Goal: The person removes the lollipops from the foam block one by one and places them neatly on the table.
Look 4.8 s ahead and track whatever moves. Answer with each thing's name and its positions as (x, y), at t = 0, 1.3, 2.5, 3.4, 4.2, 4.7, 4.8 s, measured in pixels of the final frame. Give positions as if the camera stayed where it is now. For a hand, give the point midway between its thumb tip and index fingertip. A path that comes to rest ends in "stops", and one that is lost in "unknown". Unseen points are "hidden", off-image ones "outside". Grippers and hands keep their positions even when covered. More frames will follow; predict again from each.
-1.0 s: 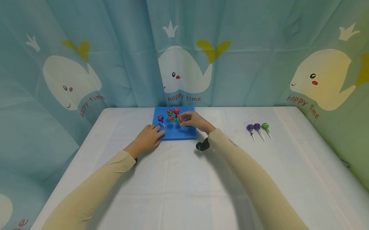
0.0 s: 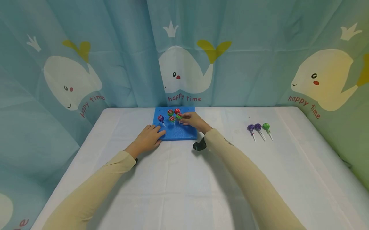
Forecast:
green lollipop: (179, 118) (183, 115) (196, 112) (230, 109) (263, 112) (276, 115) (277, 115)
right hand: (180, 119) (182, 117) (196, 117) (230, 115) (264, 118) (278, 120) (278, 121)

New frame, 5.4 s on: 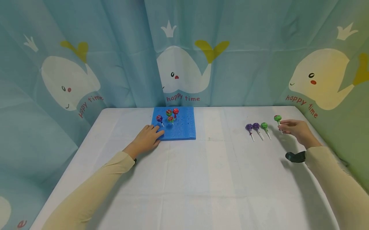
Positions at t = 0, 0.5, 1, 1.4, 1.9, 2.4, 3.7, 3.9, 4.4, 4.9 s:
green lollipop: (278, 120) (275, 123) (273, 126) stops
right hand: (279, 125) (275, 129) (276, 131) (276, 132) (276, 132) (277, 132) (282, 128) (285, 126) (265, 115) (225, 108)

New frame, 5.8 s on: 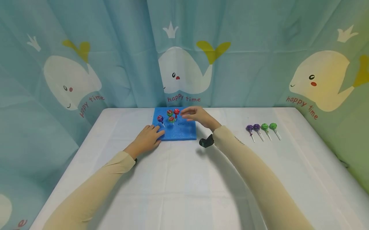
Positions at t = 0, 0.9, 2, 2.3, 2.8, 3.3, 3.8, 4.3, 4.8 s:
green lollipop: (172, 120) (172, 120) (173, 121) (175, 120) (174, 121) (182, 124) (202, 121) (228, 119) (241, 126)
right hand: (182, 115) (173, 122) (173, 123) (174, 122) (174, 125) (183, 128) (203, 126) (229, 124) (243, 131)

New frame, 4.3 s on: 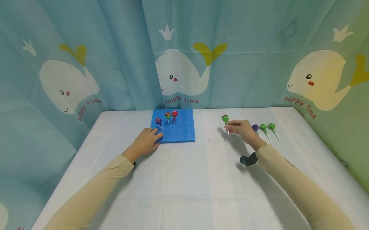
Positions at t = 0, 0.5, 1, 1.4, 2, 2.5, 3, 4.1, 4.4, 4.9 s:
green lollipop: (226, 120) (239, 127) (242, 131) stops
right hand: (227, 125) (242, 132) (246, 135) (244, 136) (245, 136) (246, 129) (219, 115) (174, 115) (173, 118) (173, 119)

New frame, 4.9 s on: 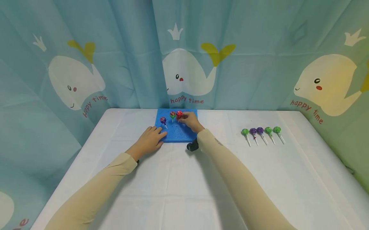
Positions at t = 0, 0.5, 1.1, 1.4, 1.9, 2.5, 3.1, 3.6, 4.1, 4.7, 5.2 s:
red lollipop: (179, 114) (179, 115) (182, 115) (183, 114) (184, 111) (187, 117) (195, 121) (215, 120) (244, 120) (263, 125) (258, 141)
right hand: (178, 119) (177, 120) (179, 119) (179, 118) (181, 116) (186, 123) (195, 128) (214, 129) (245, 130) (263, 134) (260, 150)

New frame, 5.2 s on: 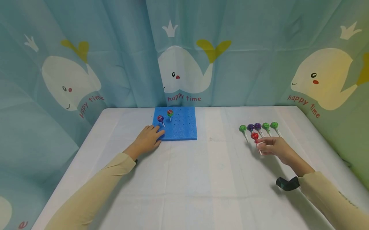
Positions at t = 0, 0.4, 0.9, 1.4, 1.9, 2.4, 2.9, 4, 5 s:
red lollipop: (255, 137) (255, 144) (256, 146) stops
right hand: (258, 146) (257, 153) (259, 155) (260, 156) (261, 156) (268, 151) (259, 135) (186, 112) (169, 117)

